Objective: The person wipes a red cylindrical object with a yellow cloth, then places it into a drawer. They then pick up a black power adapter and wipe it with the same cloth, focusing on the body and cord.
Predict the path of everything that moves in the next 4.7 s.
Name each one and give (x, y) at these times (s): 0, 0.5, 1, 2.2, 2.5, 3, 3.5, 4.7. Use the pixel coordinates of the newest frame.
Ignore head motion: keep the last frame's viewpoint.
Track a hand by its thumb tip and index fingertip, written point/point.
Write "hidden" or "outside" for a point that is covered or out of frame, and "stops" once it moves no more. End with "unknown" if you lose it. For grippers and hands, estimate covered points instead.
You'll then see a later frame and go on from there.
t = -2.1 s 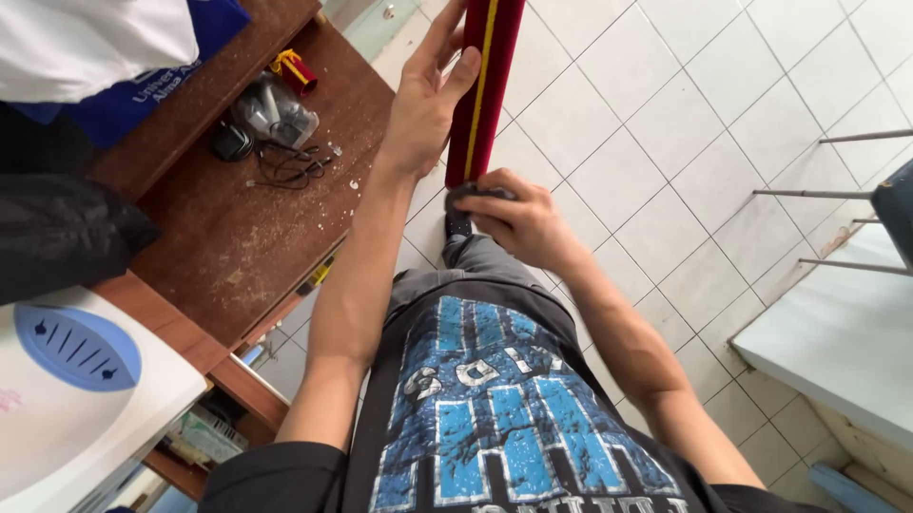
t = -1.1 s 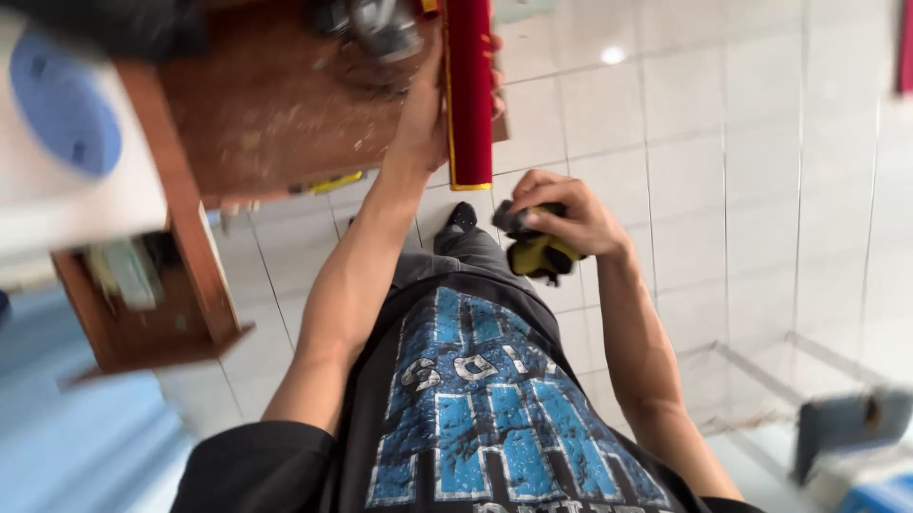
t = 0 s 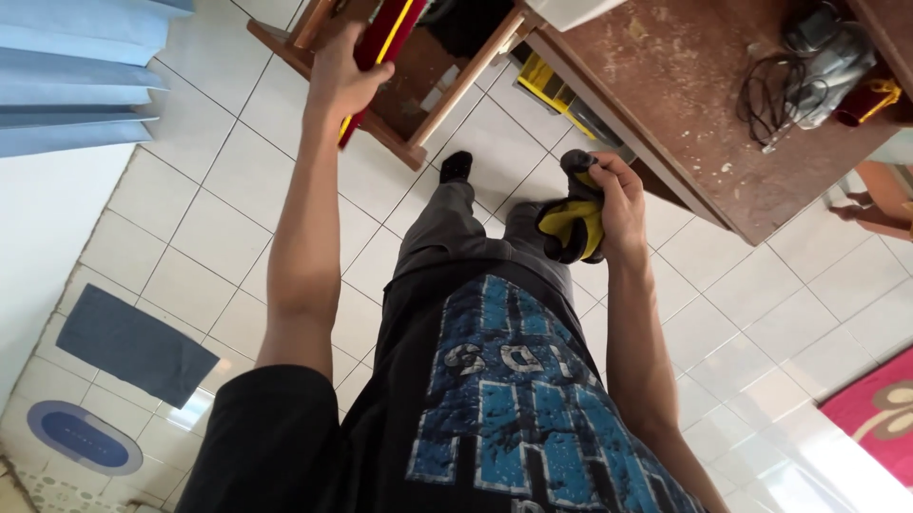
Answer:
long red velvet tube with yellow trim: (381, 50) (442, 40) (461, 50) (454, 76) stops
red tube cap with yellow fringe: (867, 100) (867, 100) (867, 100) hidden hidden (841, 90) (897, 300) outside
yellow and dark grey cloth: (573, 214) (553, 211) (558, 211) (671, 254) (733, 309) (741, 352) outside outside
left hand: (396, 68)/(372, 33) (443, 61)/(426, 22) (452, 81)/(441, 47) (627, 117)/(627, 110) (841, 142)/(839, 129) (833, 106)/(850, 80) (912, 298)/outside outside
right hand: (595, 169)/(582, 165) (581, 167)/(570, 165) (589, 170)/(580, 166) (723, 239)/(714, 231) (776, 303)/(774, 299) (771, 353)/(769, 347) outside outside

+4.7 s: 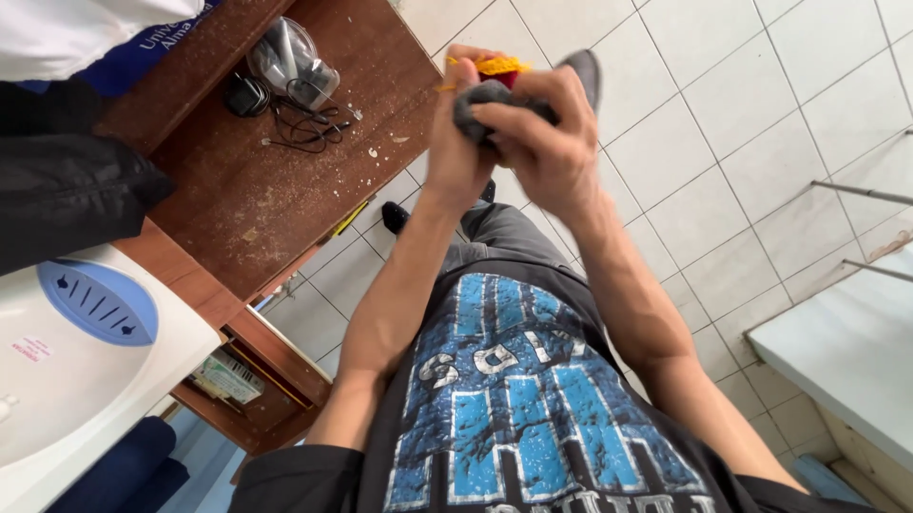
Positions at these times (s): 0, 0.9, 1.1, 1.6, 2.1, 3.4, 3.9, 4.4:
red tube cap with yellow fringe: (495, 74) (372, 99) (405, 82) (433, 112) (433, 154) (370, 129) (445, 114) (436, 78)
yellow and dark grey cloth: (514, 103) (551, 120) (515, 125) (500, 135) (452, 101) (508, 162) (489, 109) (476, 90)
left hand: (461, 62)/(491, 72) (410, 50)/(455, 25) (433, 29)/(461, 21) (450, 86)/(449, 79) (419, 50)/(452, 92) (371, 51)/(426, 17) (439, 63)/(461, 55) (443, 43)/(458, 24)
right hand: (499, 113)/(483, 109) (571, 72)/(568, 66) (552, 119)/(532, 104) (488, 38)/(483, 29) (470, 90)/(446, 82) (561, 130)/(563, 90) (493, 48)/(492, 60) (486, 90)/(499, 82)

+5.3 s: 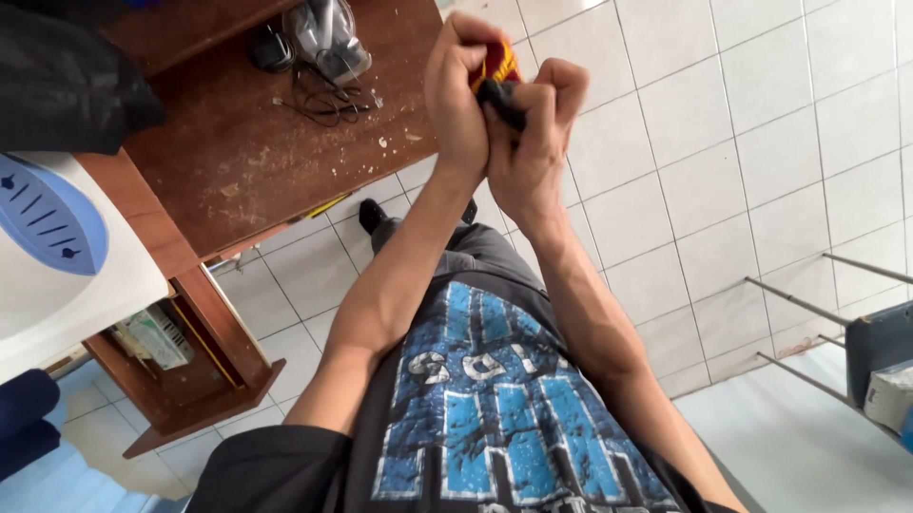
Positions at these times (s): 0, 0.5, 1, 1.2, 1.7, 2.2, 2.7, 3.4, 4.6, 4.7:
red tube cap with yellow fringe: (495, 66) (475, 60) (556, 78) (554, 92) (564, 93) (556, 91) (557, 91) (565, 104) (590, 106) (583, 112)
yellow and dark grey cloth: (501, 104) (536, 172) (563, 128) (555, 136) (567, 146) (557, 150) (552, 149) (579, 136) (598, 161) (586, 167)
left hand: (485, 59)/(496, 52) (447, 17)/outside (501, 60)/(560, 47) (499, 86)/(542, 76) (522, 104)/(531, 96) (518, 97)/(520, 96) (518, 82)/(520, 94) (555, 116)/(545, 107) (569, 142)/(588, 139) (567, 146)/(579, 150)
right hand: (504, 103)/(519, 117) (558, 128)/(562, 142) (548, 115)/(634, 93) (520, 126)/(586, 77) (541, 124)/(595, 97) (537, 125)/(581, 95) (529, 130)/(568, 93) (595, 80)/(582, 98) (660, 115)/(597, 119) (651, 106)/(600, 67)

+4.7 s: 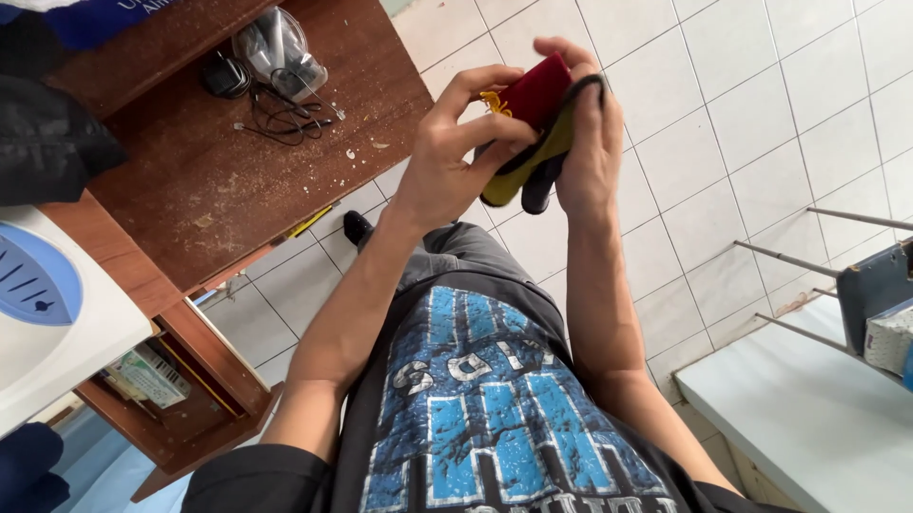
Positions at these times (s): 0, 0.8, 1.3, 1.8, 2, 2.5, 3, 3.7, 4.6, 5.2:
red tube cap with yellow fringe: (529, 95) (522, 83) (508, 82) (511, 71) (520, 80) (525, 74) (510, 79) (506, 83) (518, 67) (497, 56)
yellow and dark grey cloth: (539, 151) (535, 143) (522, 125) (534, 127) (530, 138) (542, 138) (563, 128) (565, 133) (519, 132) (527, 136)
left hand: (520, 132)/(531, 135) (516, 119)/(503, 63) (510, 124)/(490, 69) (503, 127)/(481, 67) (500, 125)/(489, 71) (520, 130)/(488, 94) (503, 125)/(470, 102) (501, 130)/(466, 106) (502, 102)/(490, 57) (453, 65)/(480, 51)
right hand: (592, 82)/(540, 48) (567, 68)/(537, 50) (563, 53)/(520, 30) (493, 105)/(581, 56) (510, 112)/(538, 107) (509, 110)/(578, 83) (646, 65)/(622, 77) (657, 65)/(595, 68) (496, 112)/(540, 40) (528, 123)/(558, 20)

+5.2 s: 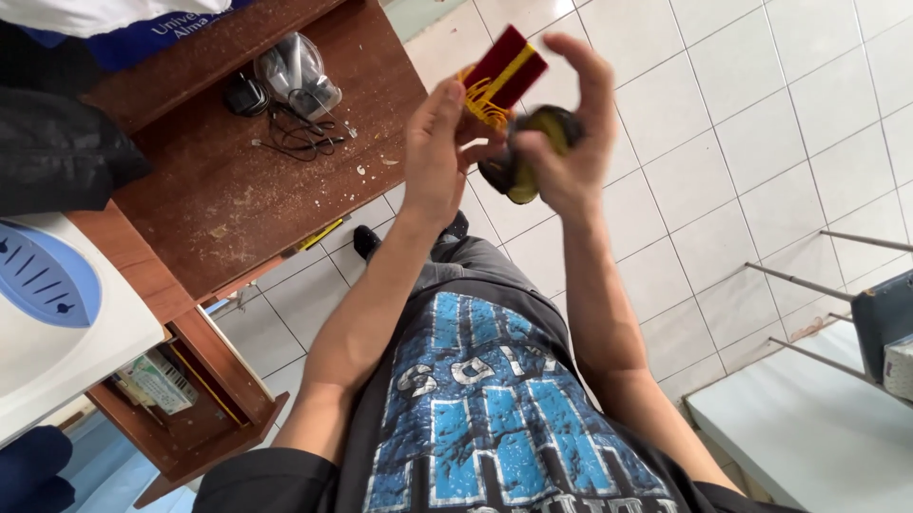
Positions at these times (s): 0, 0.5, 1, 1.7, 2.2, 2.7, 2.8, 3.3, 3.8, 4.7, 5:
long red velvet tube with yellow trim: (205, 380) (205, 380) (205, 380) (205, 380) (226, 332) (180, 396) (166, 421) (118, 512) outside (189, 415) (220, 359)
red tube cap with yellow fringe: (501, 78) (469, 96) (326, 193) (223, 412) (209, 395) (142, 424) (119, 436) (64, 503) (94, 481) (167, 376) (185, 322)
yellow and dark grey cloth: (528, 152) (525, 142) (363, 205) (250, 407) (239, 421) (175, 455) (155, 469) outside outside (188, 465) (198, 455)
left hand: (459, 86)/(485, 73) (431, 104)/(466, 101) (291, 212)/(329, 191) (202, 402)/(207, 391) (229, 333)/(191, 316) (196, 395)/(138, 396) (186, 412)/(119, 422) (153, 482)/(68, 493) (161, 472)/(75, 483) (171, 389)/(173, 388) (183, 329)/(183, 329)
right hand: (530, 141)/(557, 45) (593, 69)/(526, 65) (359, 130)/(328, 139) (210, 432)/(207, 397) (207, 401)/(198, 370) (145, 435)/(130, 398) (129, 447)/(106, 414) outside/(54, 465) outside/(64, 468) (145, 450)/(152, 425) (164, 440)/(168, 417)

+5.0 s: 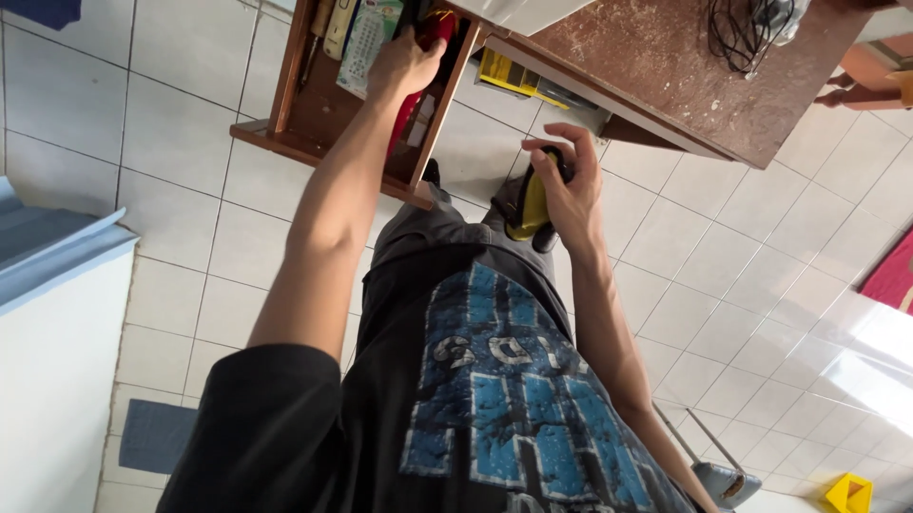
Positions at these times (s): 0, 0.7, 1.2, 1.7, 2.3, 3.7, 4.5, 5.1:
long red velvet tube with yellow trim: (411, 97) (412, 116) (434, 97) (411, 107) (389, 105) (420, 96) (427, 82) (426, 82)
red tube cap with yellow fringe: (435, 31) (447, 29) (454, 28) (419, 15) (377, 16) (433, 30) (427, 36) (423, 31)
yellow and dark grey cloth: (532, 197) (545, 204) (545, 205) (538, 204) (527, 205) (463, 196) (484, 191) (493, 194)
left hand: (443, 38)/(408, 31) (454, 19)/(429, 18) (448, 59)/(465, 31) (429, 15)/(402, 10) (400, 1)/(369, 11) (439, 49)/(394, 25) (421, 127)/(401, 85) (415, 107)/(430, 96)
right hand: (536, 151)/(545, 134) (553, 160)/(559, 146) (552, 163)/(558, 151) (546, 164)/(553, 150) (531, 164)/(535, 156) (439, 157)/(441, 154) (475, 149)/(470, 148) (489, 154)/(483, 151)

